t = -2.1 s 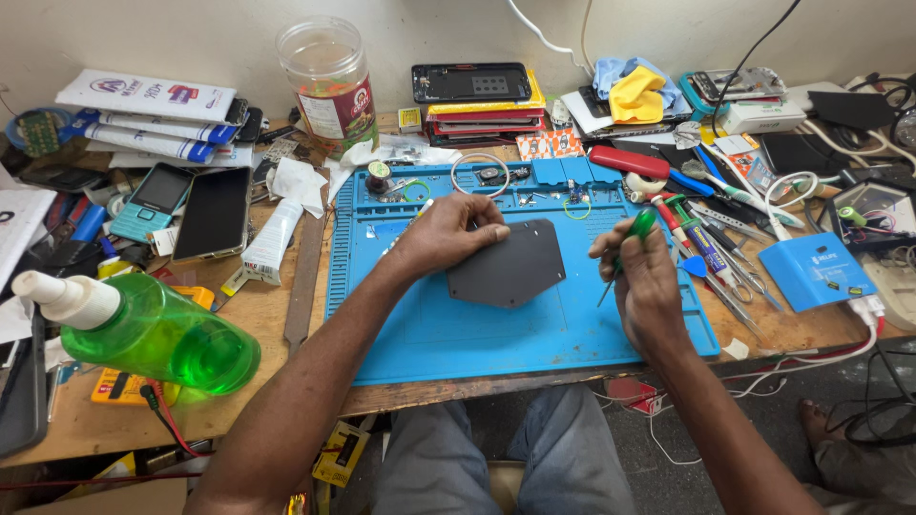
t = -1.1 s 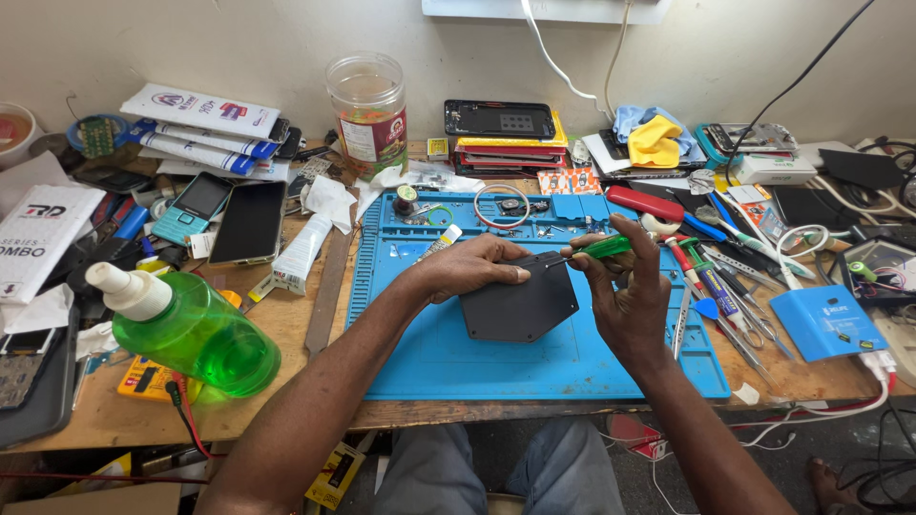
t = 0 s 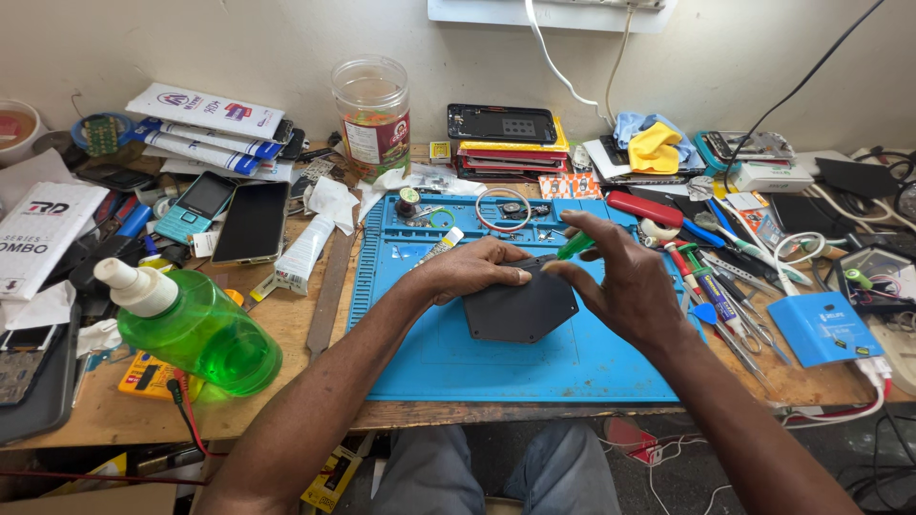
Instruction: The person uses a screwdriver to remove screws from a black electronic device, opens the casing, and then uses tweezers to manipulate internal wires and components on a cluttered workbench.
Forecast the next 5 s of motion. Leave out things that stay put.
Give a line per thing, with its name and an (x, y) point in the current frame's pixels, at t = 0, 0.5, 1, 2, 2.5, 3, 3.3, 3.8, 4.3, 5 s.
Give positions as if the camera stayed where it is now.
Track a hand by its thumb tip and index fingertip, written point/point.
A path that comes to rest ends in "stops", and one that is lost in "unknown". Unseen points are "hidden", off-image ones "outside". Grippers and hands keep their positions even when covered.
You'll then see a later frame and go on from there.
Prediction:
green-handled screwdriver: (570, 250) (582, 238) (564, 250) (558, 257) (558, 257) (567, 251) (564, 251) (562, 245) (510, 269) (509, 328)
right hand: (554, 272)/(577, 214) (565, 251)/(588, 223) (565, 259)/(588, 240) (574, 260)/(599, 252) (556, 264)/(535, 245) (553, 262)/(528, 254) (565, 250)/(556, 231) (554, 256)/(537, 226) (545, 264)/(531, 232) (546, 317)/(515, 296)

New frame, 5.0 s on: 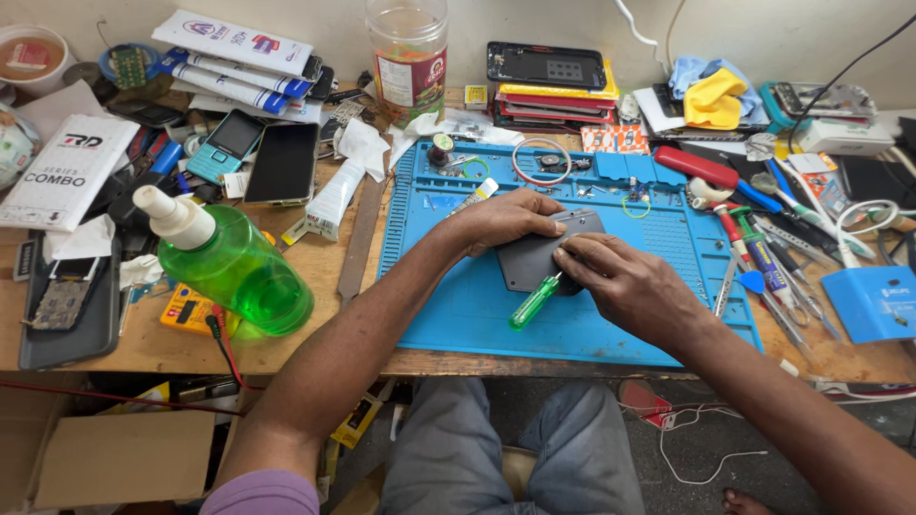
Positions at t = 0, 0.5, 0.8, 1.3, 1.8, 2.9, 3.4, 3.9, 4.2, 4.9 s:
green-handled screwdriver: (547, 288) (538, 294) (570, 329) (575, 316) (575, 316) (548, 323) (679, 238) (673, 239) (667, 243) (651, 258)
right hand: (588, 279)/(557, 254) (557, 302)/(555, 281) (589, 338)/(587, 321) (602, 224)/(603, 211) (615, 216)/(625, 212) (583, 337)/(558, 313) (657, 251)/(733, 212) (644, 252)/(712, 218) (648, 245)/(697, 220) (665, 272)/(655, 252)

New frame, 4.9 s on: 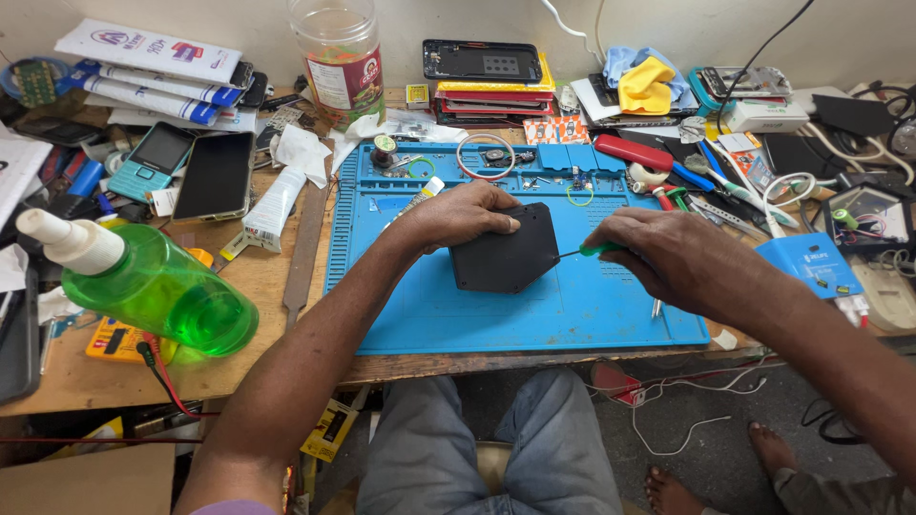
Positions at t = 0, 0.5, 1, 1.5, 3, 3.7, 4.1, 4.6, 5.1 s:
green-handled screwdriver: (594, 250) (589, 252) (591, 252) (581, 247) (590, 243) (601, 238) (597, 235) (610, 254) (635, 244)
right hand: (607, 262)/(598, 244) (582, 261)/(570, 242) (582, 261)/(568, 243) (573, 253)/(571, 236) (598, 245)/(591, 219) (580, 247)/(569, 216) (589, 251)/(574, 222) (627, 279)/(597, 241) (587, 259)/(573, 248)

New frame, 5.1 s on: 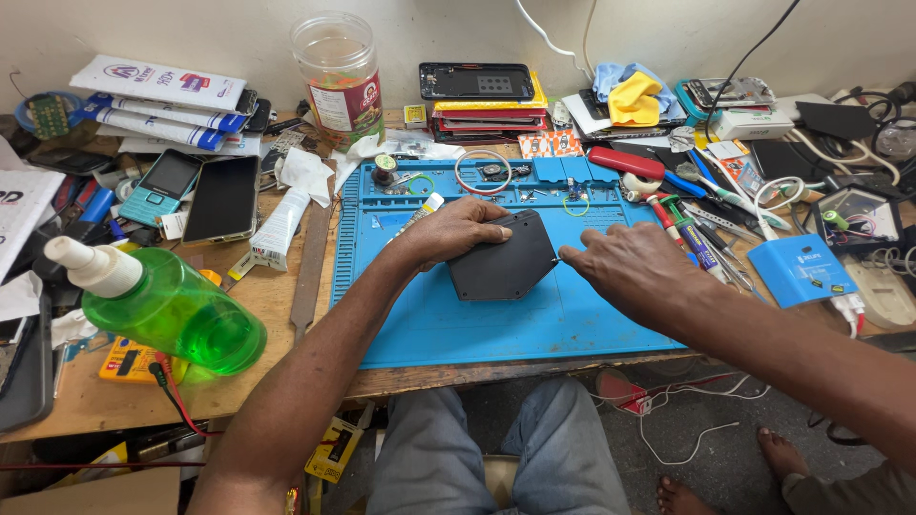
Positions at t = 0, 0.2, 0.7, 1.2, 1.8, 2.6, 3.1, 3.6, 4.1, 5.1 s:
green-handled screwdriver: (622, 249) (631, 246) (652, 238) (588, 243) (630, 239) stops
black hexagonal device housing: (502, 260) (501, 260) (499, 261) (501, 257) (511, 228) (518, 238) (518, 237) (516, 232) (518, 234) (528, 234)
black hexagonal back cover: (502, 257) (501, 257) (499, 257) (501, 253) (511, 227) (518, 236) (518, 234) (516, 231) (518, 232) (525, 228)
silver metal tweezers: (652, 310) (652, 310) (652, 310) (652, 310) (667, 281) (625, 256) (604, 264) (629, 248) (616, 232) (641, 201)
left hand: (507, 237)/(518, 227) (508, 237)/(516, 229) (508, 237)/(517, 231) (505, 231)/(513, 223) (500, 200)/(507, 177) (509, 212)/(516, 185) (509, 210)/(516, 183) (502, 200)/(517, 183) (523, 210)/(510, 184) (537, 257)/(514, 198)
right hand: (582, 267)/(569, 258) (567, 260)/(568, 256) (559, 262)/(562, 258) (570, 247)/(572, 241) (659, 303)/(664, 273) (573, 268)/(578, 253) (566, 272)/(567, 261) (581, 255)/(587, 243) (585, 246)/(589, 233) (581, 219)/(590, 206)

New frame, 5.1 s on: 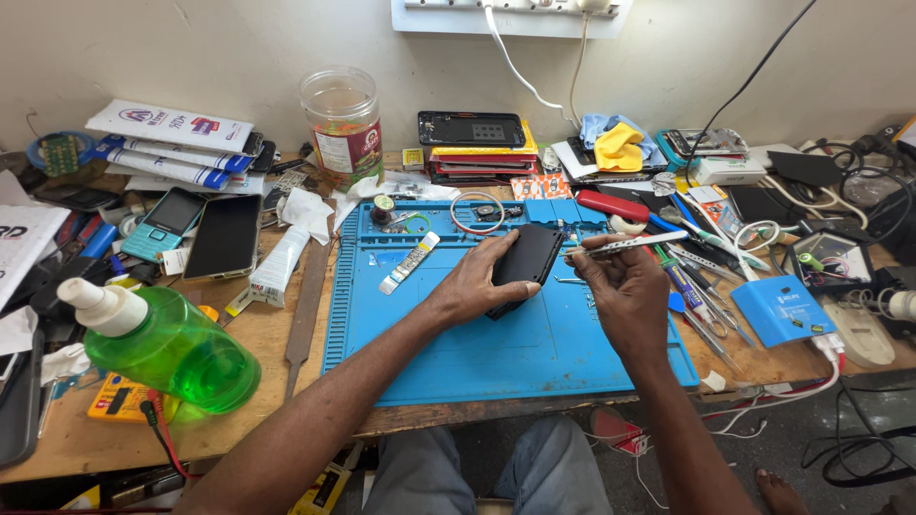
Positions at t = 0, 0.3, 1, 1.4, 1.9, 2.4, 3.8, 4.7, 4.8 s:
black hexagonal device housing: (525, 269) (529, 269) (538, 269) (545, 275) (546, 278) (546, 279) (551, 265) (547, 270) (544, 272)
black hexagonal back cover: (522, 263) (526, 263) (534, 266) (541, 272) (542, 275) (542, 277) (540, 259) (531, 263) (528, 265)
silver metal tweezers: (630, 245) (611, 242) (643, 235) (661, 250) (647, 254) (663, 263) (589, 272) (576, 272) (571, 274)
left hand: (535, 292)/(512, 234) (539, 300)/(514, 231) (542, 312)/(526, 229) (531, 324)/(535, 228) (530, 327)/(539, 231) (531, 327)/(538, 232) (527, 304)/(542, 226) (524, 286)/(543, 219) (528, 283)/(546, 220)
right hand: (576, 256)/(584, 244) (567, 260)/(574, 247) (593, 252)/(598, 240) (606, 262)/(607, 249) (602, 274)/(605, 261) (610, 272)/(617, 260) (563, 284)/(565, 233) (516, 315)/(558, 237) (511, 316)/(554, 236)

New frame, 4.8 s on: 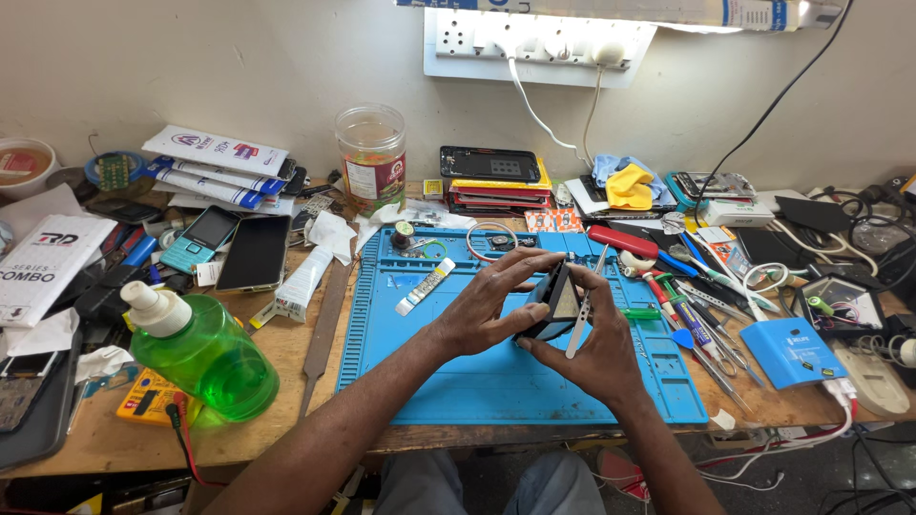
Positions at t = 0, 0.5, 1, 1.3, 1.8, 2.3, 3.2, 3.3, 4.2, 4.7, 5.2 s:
black hexagonal device housing: (558, 302) (568, 304) (596, 328) (599, 332) (580, 336) (579, 337) stops
black hexagonal back cover: (542, 295) (530, 295) (484, 286) (484, 312) (480, 285) stops
silver metal tweezers: (585, 305) (614, 307) (656, 332) (664, 346) (644, 359) (742, 437) (671, 365) (668, 365) (637, 362) (612, 347) (622, 347)
left hand: (543, 311)/(562, 253) (542, 306)/(552, 251) (469, 230)/(498, 245) (492, 260)/(486, 233) (539, 366)/(564, 285) (543, 373)/(563, 293) (536, 380)/(560, 299) stops
right hand: (525, 344)/(569, 268) (550, 343)/(597, 270) (597, 373)/(648, 288) (602, 379)/(654, 301) (586, 384)/(626, 311) (764, 424)/(706, 381) (655, 350)/(648, 352) (649, 350)/(644, 350) (617, 351)/(617, 341) (579, 331)/(583, 327) (590, 331)/(595, 324)

